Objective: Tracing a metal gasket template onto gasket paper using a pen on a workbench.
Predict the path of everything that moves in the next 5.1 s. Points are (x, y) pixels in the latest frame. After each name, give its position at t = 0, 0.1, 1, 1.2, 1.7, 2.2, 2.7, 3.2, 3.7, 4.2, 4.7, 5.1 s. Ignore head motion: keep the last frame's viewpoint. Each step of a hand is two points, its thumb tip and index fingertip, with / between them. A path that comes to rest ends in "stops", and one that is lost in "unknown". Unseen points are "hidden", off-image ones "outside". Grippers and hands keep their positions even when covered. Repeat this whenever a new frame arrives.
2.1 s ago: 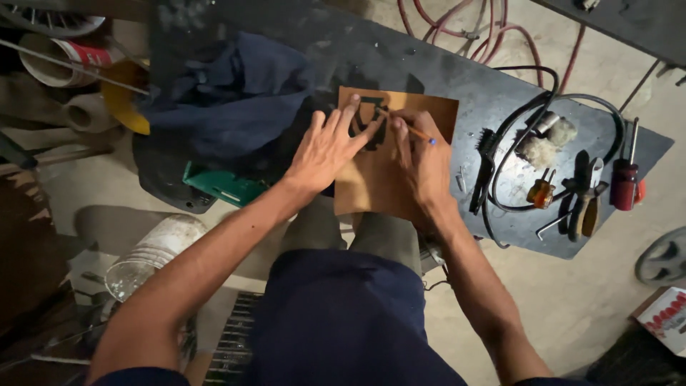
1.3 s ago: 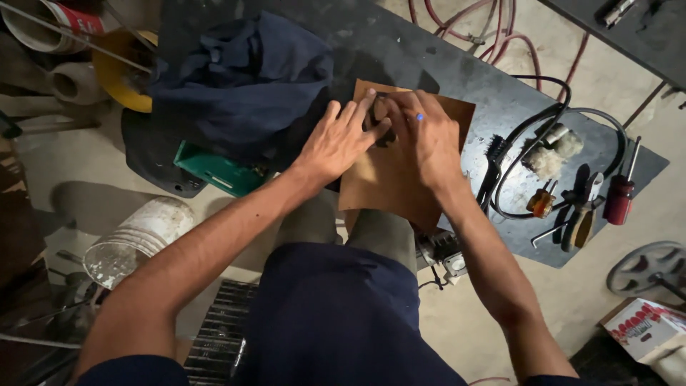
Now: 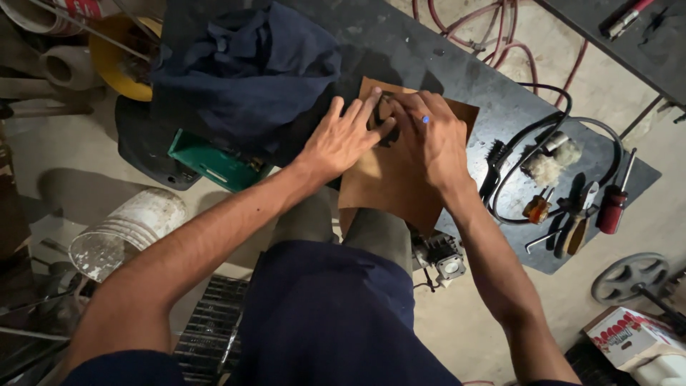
orange pen with blue end cap: (411, 112) (411, 110) (426, 113) (421, 122) (423, 122) (410, 110) (410, 118) (412, 103) (413, 123) (416, 122) (418, 120) (426, 107)
right hand: (395, 106)/(394, 100) (395, 107)/(393, 100) (407, 107)/(407, 107) (402, 116)/(404, 117) (404, 116)/(406, 115) (390, 108)/(393, 104) (390, 118)/(392, 118) (391, 105)/(393, 105) (393, 122)/(394, 123) (392, 121)/(395, 122) (394, 120)/(399, 118) (404, 107)/(404, 104)

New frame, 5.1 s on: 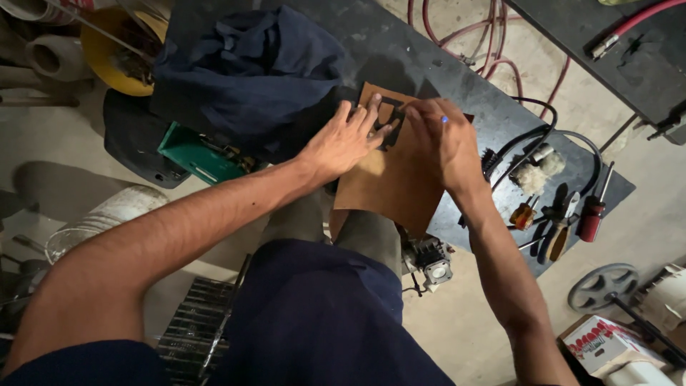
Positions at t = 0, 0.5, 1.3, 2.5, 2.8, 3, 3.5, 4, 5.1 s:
orange pen with blue end cap: (426, 115) (406, 109) (442, 114) (431, 116) (436, 121) (441, 119) (441, 126) (432, 147) (437, 147)
right hand: (405, 114)/(405, 111) (390, 110)/(390, 101) (427, 106)/(427, 119) (413, 112)/(411, 112) (420, 114)/(416, 114) (425, 112)/(420, 114) (423, 119)/(420, 121) (417, 136)/(415, 137) (423, 140)/(424, 143)

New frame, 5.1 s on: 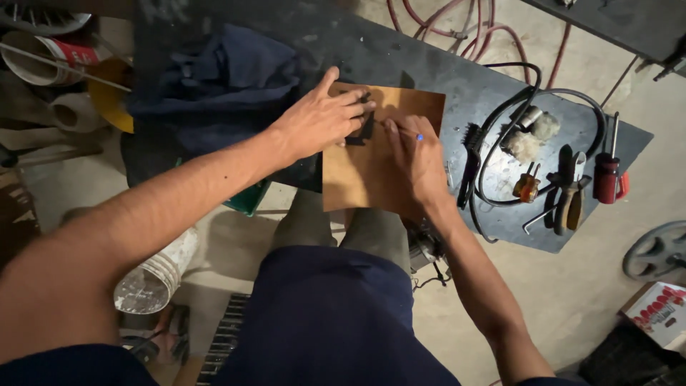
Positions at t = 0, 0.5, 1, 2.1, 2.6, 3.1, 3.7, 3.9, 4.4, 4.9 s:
orange pen with blue end cap: (405, 131) (403, 130) (397, 140) (394, 148) (390, 152) (392, 152) (393, 148) (393, 149) (400, 146) (400, 145)
right hand: (389, 126)/(392, 129) (388, 125)/(387, 119) (379, 136)/(377, 127) (374, 145)/(374, 142) (369, 147)/(368, 144) (371, 149)/(371, 147) (370, 145)/(371, 145) (371, 145)/(370, 142) (377, 142)/(379, 142) (375, 142)/(376, 143)

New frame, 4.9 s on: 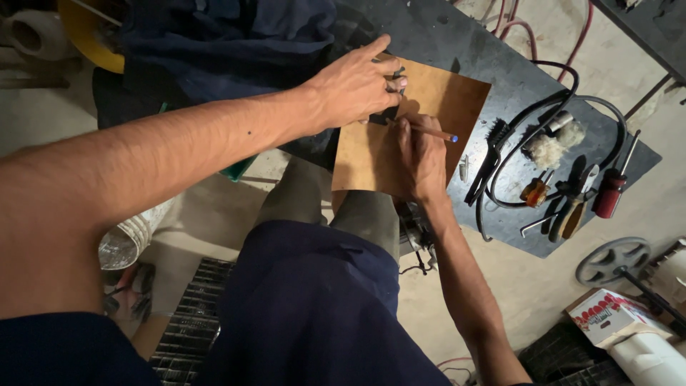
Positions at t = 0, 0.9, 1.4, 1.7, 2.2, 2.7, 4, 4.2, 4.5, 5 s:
orange pen with blue end cap: (429, 132) (420, 135) (412, 139) (404, 146) (396, 147) (402, 145) (426, 122) (419, 113) (419, 106) (413, 106)
left hand: (362, 119)/(395, 94) (363, 120)/(398, 97) (369, 100)/(389, 94) (374, 96)/(392, 90) (373, 97)/(389, 90) (372, 93)/(390, 90) (364, 102)/(381, 97) (365, 102)/(383, 97) (362, 99)/(382, 96) (380, 118)/(393, 104)
right hand: (403, 125)/(403, 125) (396, 129)/(395, 127) (387, 134)/(387, 124) (377, 135)/(377, 128) (371, 136)/(367, 131) (373, 134)/(367, 124) (383, 124)/(419, 105) (376, 122)/(419, 80) (381, 117)/(415, 73) (397, 124)/(411, 79)

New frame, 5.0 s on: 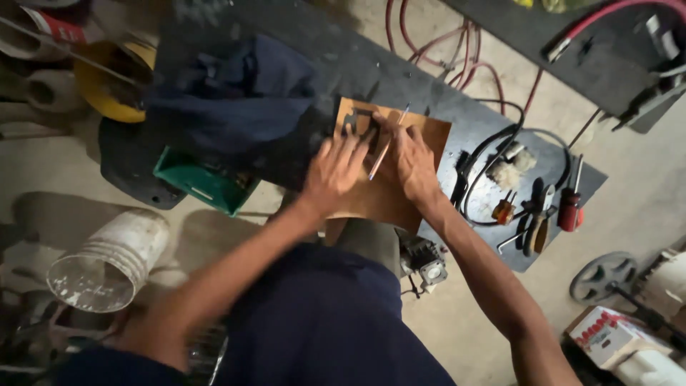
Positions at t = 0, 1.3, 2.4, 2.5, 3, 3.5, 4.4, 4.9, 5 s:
orange pen with blue end cap: (388, 144) (390, 141) (417, 126) (401, 128) (385, 174) (379, 178) (379, 175) stops
left hand: (360, 155)/(370, 144) (389, 180)/(377, 132) (405, 171)/(384, 126) (405, 170)/(382, 129) (404, 158)/(375, 122) (403, 153)/(372, 119) (406, 158)/(377, 127) (407, 162)/(379, 133) (407, 161)/(378, 133)
right hand: (376, 159)/(384, 123) (381, 159)/(383, 130) (401, 123)/(386, 128) (377, 136)/(364, 133) (367, 176)/(362, 172) (355, 178)/(357, 170) stops

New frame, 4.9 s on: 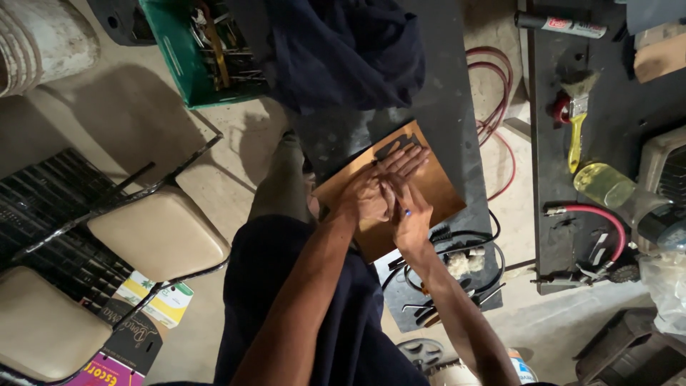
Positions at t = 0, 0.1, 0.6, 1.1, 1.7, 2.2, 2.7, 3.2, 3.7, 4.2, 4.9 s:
orange pen with blue end cap: (399, 198) (400, 199) (400, 195) (402, 195) (399, 193) (400, 191) (423, 178) (426, 178) (428, 177) (428, 178) (435, 177)
left hand: (414, 204)/(412, 164) (414, 202)/(412, 163) (413, 202)/(410, 164) (413, 205)/(409, 168) (411, 212)/(405, 178) (411, 215)/(404, 182) (417, 200)/(411, 166) (408, 213)/(404, 178) (413, 205)/(410, 172) (413, 207)/(413, 172) (412, 201)/(416, 168)
right hand: (384, 190)/(385, 184) (382, 187)/(383, 182) (384, 185)/(384, 182) (385, 185)/(387, 183) (381, 179)/(386, 180) (384, 178)/(390, 180) (402, 163)/(411, 153) (408, 159)/(413, 149) (412, 158)/(413, 150) (414, 160)/(414, 154) (418, 160)/(421, 150)

